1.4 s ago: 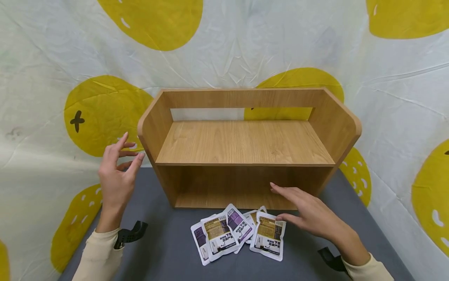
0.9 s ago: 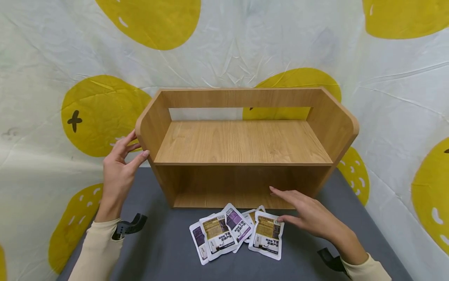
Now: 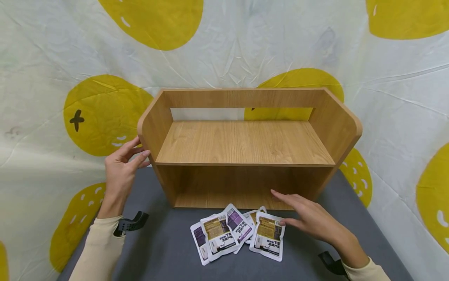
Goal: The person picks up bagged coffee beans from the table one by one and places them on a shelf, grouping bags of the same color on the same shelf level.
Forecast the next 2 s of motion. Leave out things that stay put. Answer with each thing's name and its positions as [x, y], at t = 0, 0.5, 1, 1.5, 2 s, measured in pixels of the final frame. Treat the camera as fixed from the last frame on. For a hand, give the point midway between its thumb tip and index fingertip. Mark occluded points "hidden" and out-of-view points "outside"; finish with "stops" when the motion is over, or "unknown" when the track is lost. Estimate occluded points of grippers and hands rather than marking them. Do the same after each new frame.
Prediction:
right hand: [281, 209] [281, 212] [283, 215] [280, 224] [276, 228]

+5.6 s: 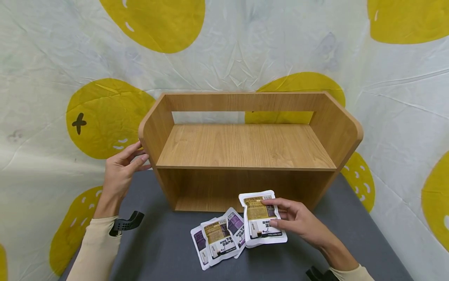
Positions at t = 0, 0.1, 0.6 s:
white and gold coffee bag: [262, 217] [261, 215] [253, 201]
right hand: [272, 214] [272, 212] [264, 204]

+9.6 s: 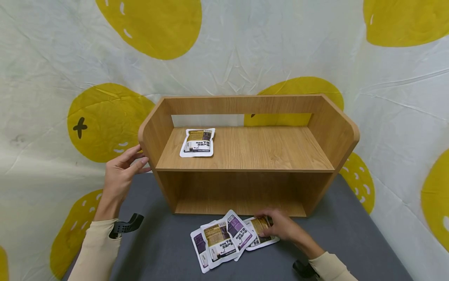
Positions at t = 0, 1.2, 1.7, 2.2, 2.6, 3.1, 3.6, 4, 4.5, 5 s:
white and gold coffee bag: [261, 231] [263, 236] [265, 228] [264, 221] [265, 215] [262, 215] [261, 218] [261, 220] [263, 216] [264, 212]
right hand: [261, 227] [269, 231] [272, 219] [274, 212] [273, 205] [270, 217] [269, 217] [269, 219] [271, 215] [273, 208]

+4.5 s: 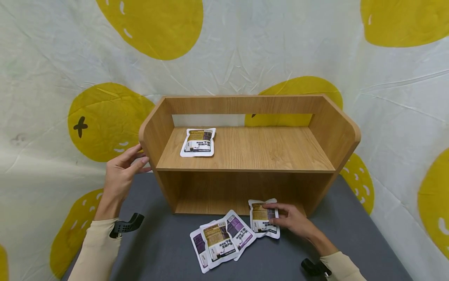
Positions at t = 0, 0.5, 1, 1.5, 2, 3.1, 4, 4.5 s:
white and gold coffee bag: [264, 216] [265, 212] [262, 212] [259, 212] [257, 208] [253, 173] [244, 151] [241, 144]
right hand: [271, 215] [273, 208] [271, 206] [268, 207] [266, 201] [263, 165] [254, 144] [251, 138]

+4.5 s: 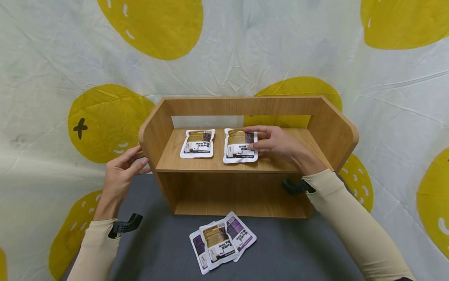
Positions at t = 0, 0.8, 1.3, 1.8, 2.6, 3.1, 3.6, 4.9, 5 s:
right hand: [250, 139] [250, 134] [249, 136] [256, 138] [259, 159] [252, 174] [243, 192] [237, 217] [236, 218]

